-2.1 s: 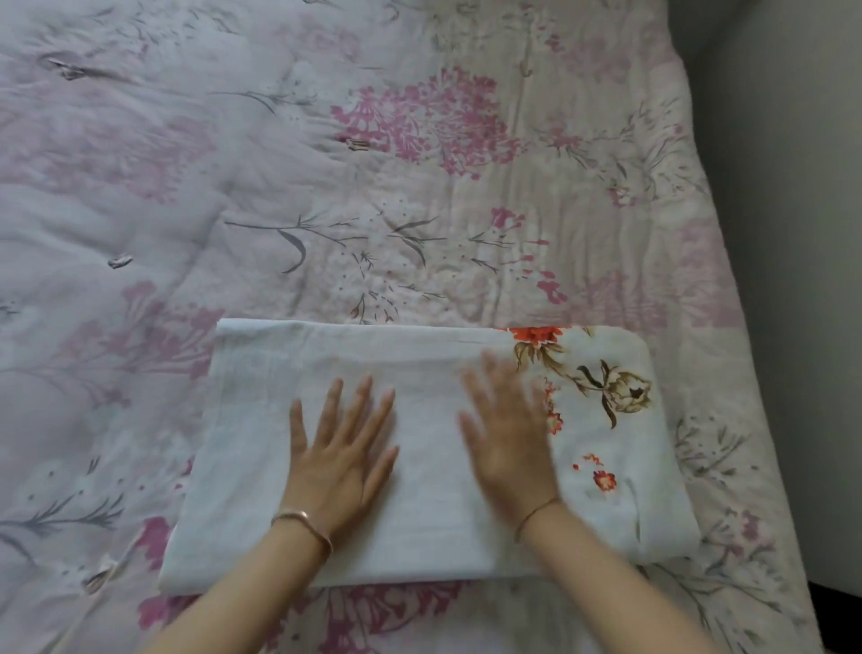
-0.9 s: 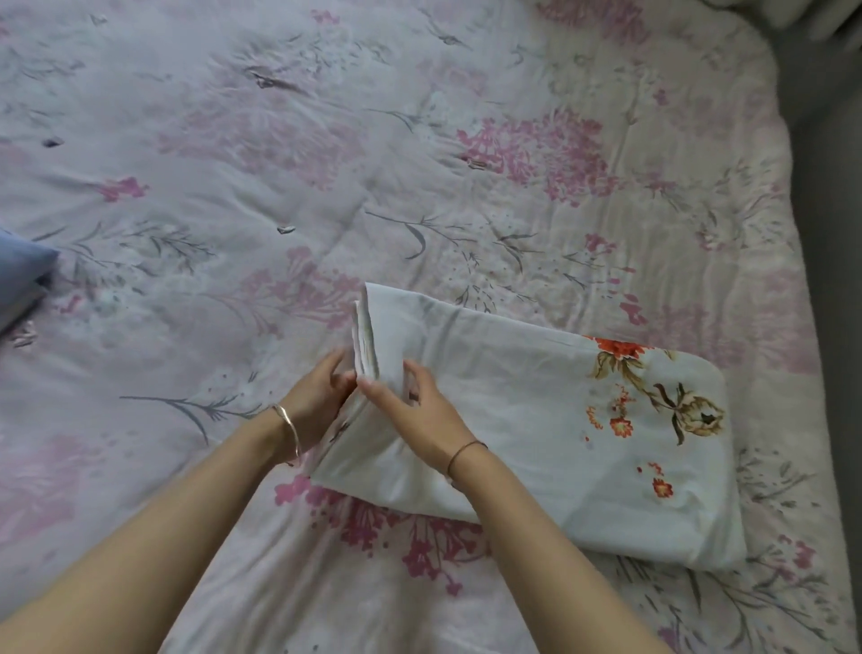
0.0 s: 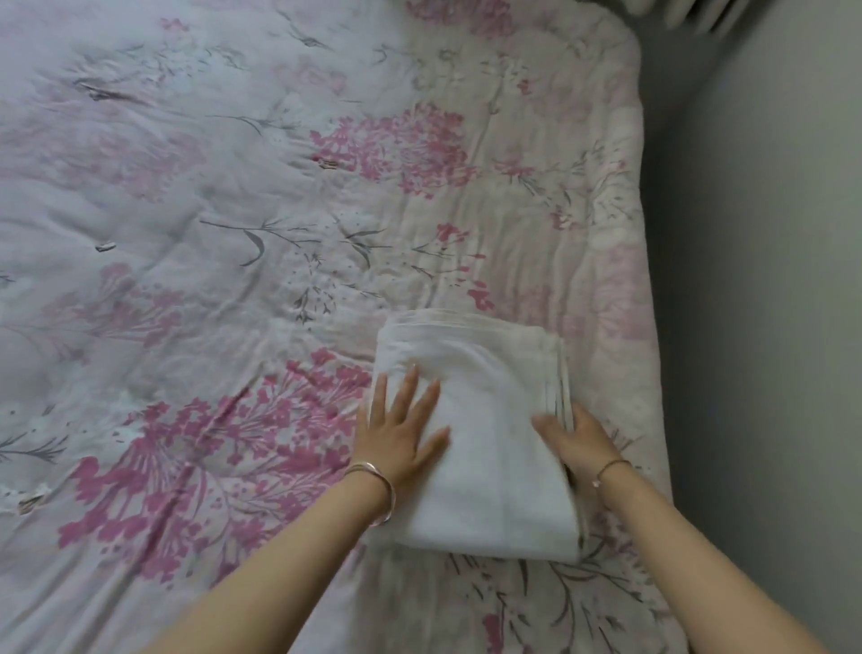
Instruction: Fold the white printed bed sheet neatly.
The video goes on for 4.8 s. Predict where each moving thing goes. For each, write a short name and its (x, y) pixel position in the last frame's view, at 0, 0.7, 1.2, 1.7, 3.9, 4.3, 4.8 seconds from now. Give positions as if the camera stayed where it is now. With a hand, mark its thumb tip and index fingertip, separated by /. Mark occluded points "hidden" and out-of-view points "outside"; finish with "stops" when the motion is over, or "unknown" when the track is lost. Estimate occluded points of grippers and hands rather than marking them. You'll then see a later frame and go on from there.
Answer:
white printed bed sheet: (474, 438) (475, 435) (263, 283) outside (217, 501) outside (493, 645)
blue folded bed sheet: outside outside outside outside (128, 544) (333, 569) (320, 552)
left hand: (448, 433)/(427, 371) (434, 427)/(403, 419) (123, 272)/(159, 290) outside outside/(196, 393) (474, 642)/(450, 518) outside/(467, 540)
right hand: (530, 409)/(535, 397) (514, 419)/(512, 432) (335, 260)/(350, 265) outside outside/(430, 524) outside/(644, 585) outside/(605, 633)

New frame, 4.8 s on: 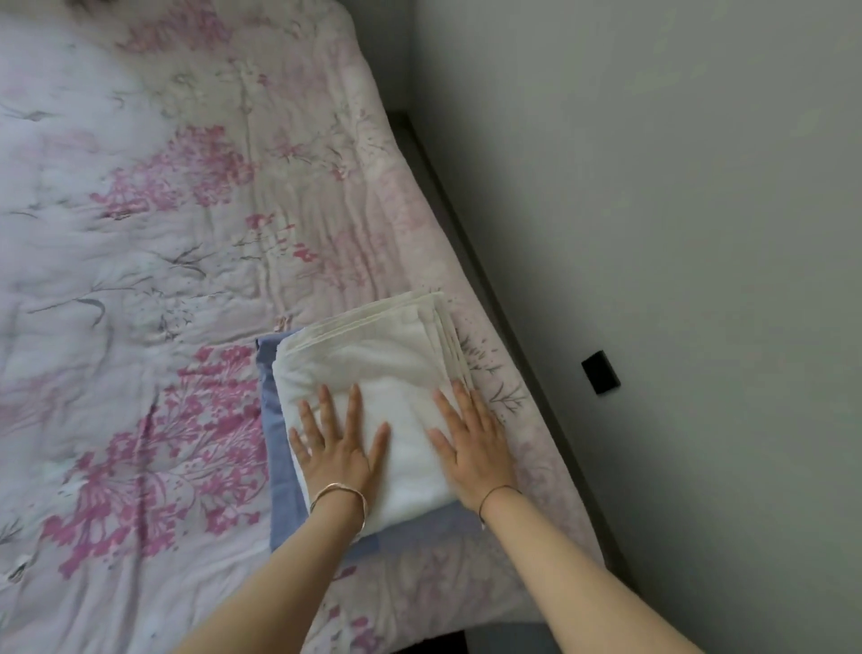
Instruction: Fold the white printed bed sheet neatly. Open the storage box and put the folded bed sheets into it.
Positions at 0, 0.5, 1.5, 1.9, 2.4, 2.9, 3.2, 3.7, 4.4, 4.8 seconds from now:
left hand: (384, 424)/(346, 386) (611, 484)/(590, 413) outside outside outside outside outside outside outside outside
right hand: (433, 428)/(439, 382) (760, 609)/(758, 535) outside outside outside outside outside outside outside outside

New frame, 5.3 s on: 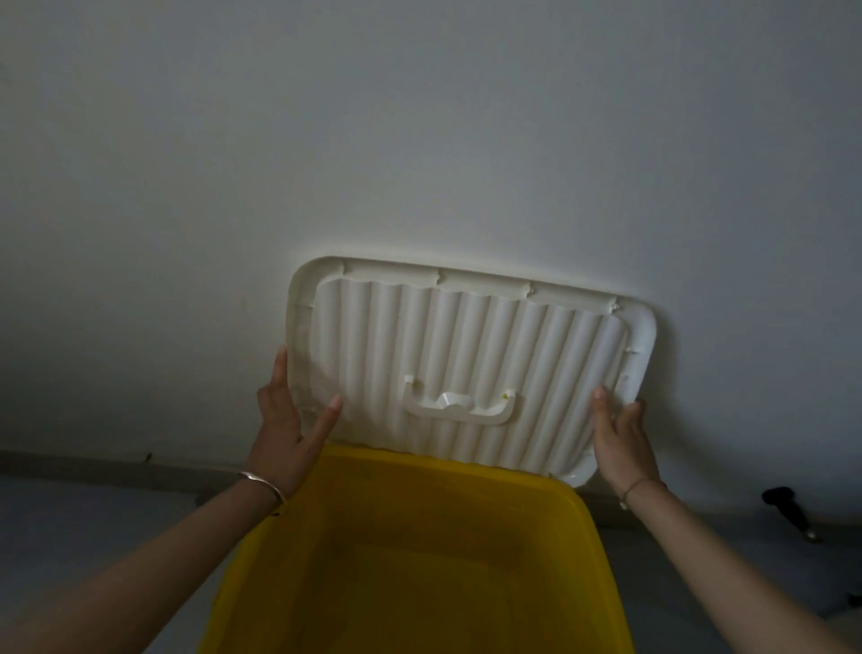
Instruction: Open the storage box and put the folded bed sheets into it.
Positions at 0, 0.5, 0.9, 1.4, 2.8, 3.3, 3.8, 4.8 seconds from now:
white ribbed box lid with yellow handle: (465, 375) (451, 427) (425, 433) (433, 447) (333, 384) stops
left hand: (344, 403)/(278, 342) (350, 457)/(290, 401) (315, 463)/(263, 432) (322, 460)/(282, 459) outside unknown
right hand: (594, 382)/(621, 388) (536, 463)/(574, 448) (511, 491)/(541, 446) (523, 495)/(533, 482) outside/(6, 134) unknown

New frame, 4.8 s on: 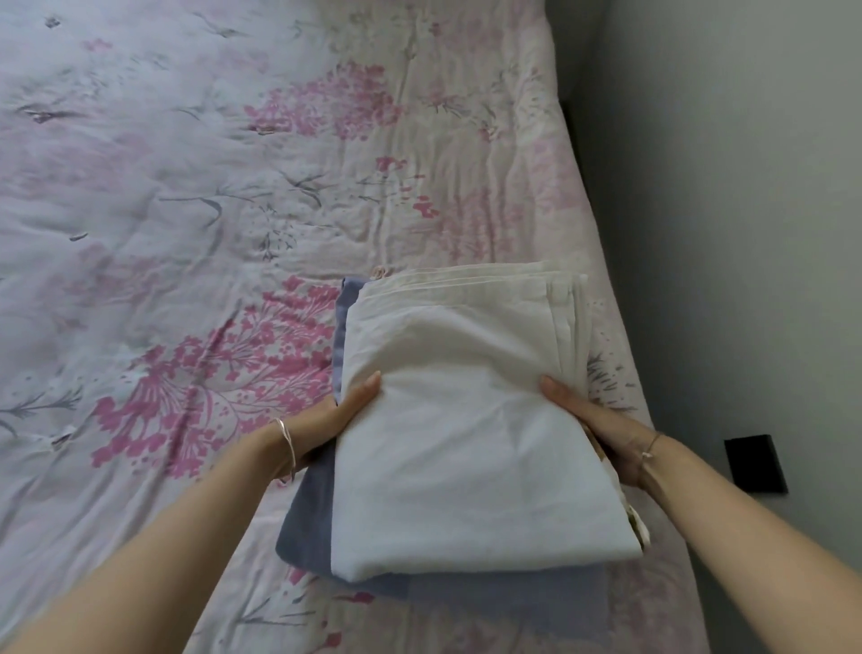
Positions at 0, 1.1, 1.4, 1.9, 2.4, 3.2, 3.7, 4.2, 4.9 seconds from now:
white printed bed sheet: (471, 425) outside outside outside outside outside outside outside outside
blue folded bed sheet: (321, 512) outside outside outside outside outside outside outside outside

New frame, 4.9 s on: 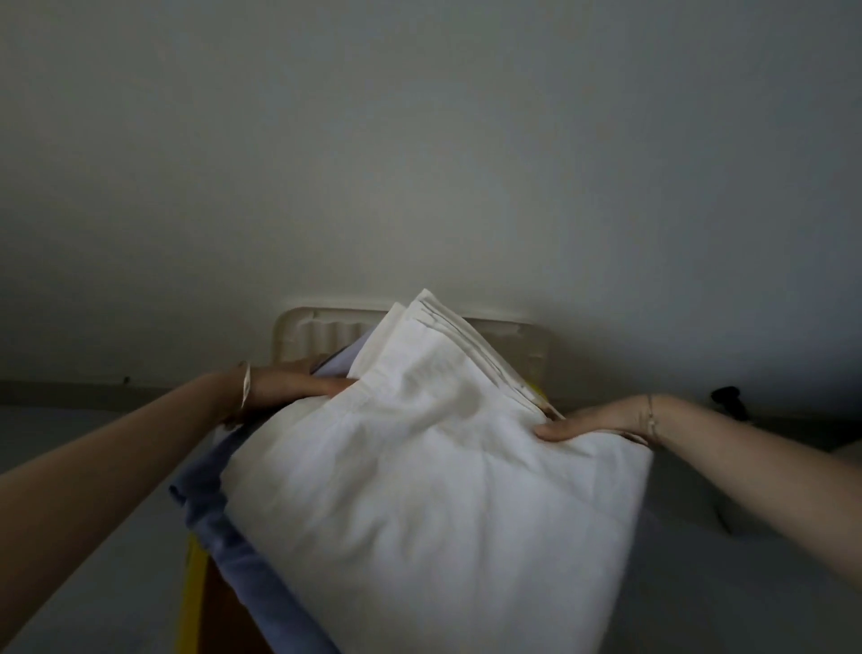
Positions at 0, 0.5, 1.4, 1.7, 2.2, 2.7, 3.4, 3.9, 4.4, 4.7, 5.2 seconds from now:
white printed bed sheet: (444, 499) (438, 487) (436, 577) (436, 577) (436, 577) (436, 577) (436, 577) (436, 577) (436, 577) hidden hidden
blue folded bed sheet: (256, 580) (258, 578) (370, 513) (395, 479) (400, 488) (400, 488) (400, 488) (400, 488) hidden hidden hidden
white ribbed box lid with yellow handle: (364, 326) (364, 326) (364, 326) (364, 326) (364, 326) (397, 346) (396, 339) (399, 403) (402, 462) (410, 484) (424, 432)
left hand: (366, 393)/(374, 366) (360, 387)/(345, 369) (281, 378)/(284, 330) (367, 523)/(376, 414) (351, 377)/(353, 355) (297, 306)/(264, 320) (226, 262)/(239, 283) unknown
right hand: (563, 451)/(537, 470) (487, 421)/(491, 439) (419, 508)/(394, 454) (417, 477)/(408, 408) (469, 363)/(471, 363) (501, 333)/(534, 332) (607, 306)/(565, 320) unknown

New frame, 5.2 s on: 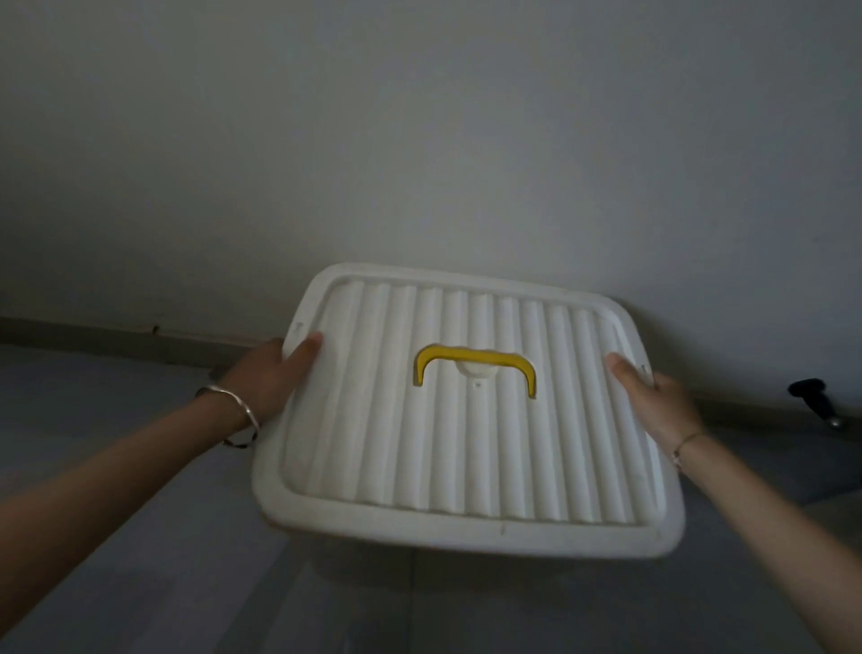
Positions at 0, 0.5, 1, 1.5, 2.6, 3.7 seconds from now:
left hand: (326, 328)/(313, 354) (557, 399)/(557, 340) (555, 398)/(556, 338) (542, 373)/(539, 315) (313, 381)/(320, 386) (305, 374)/(307, 372)
right hand: (608, 354)/(606, 382) (589, 365)/(603, 402) (604, 403)/(609, 392) (599, 373)/(625, 349) (296, 322)/(299, 306) (270, 502)/(311, 365)

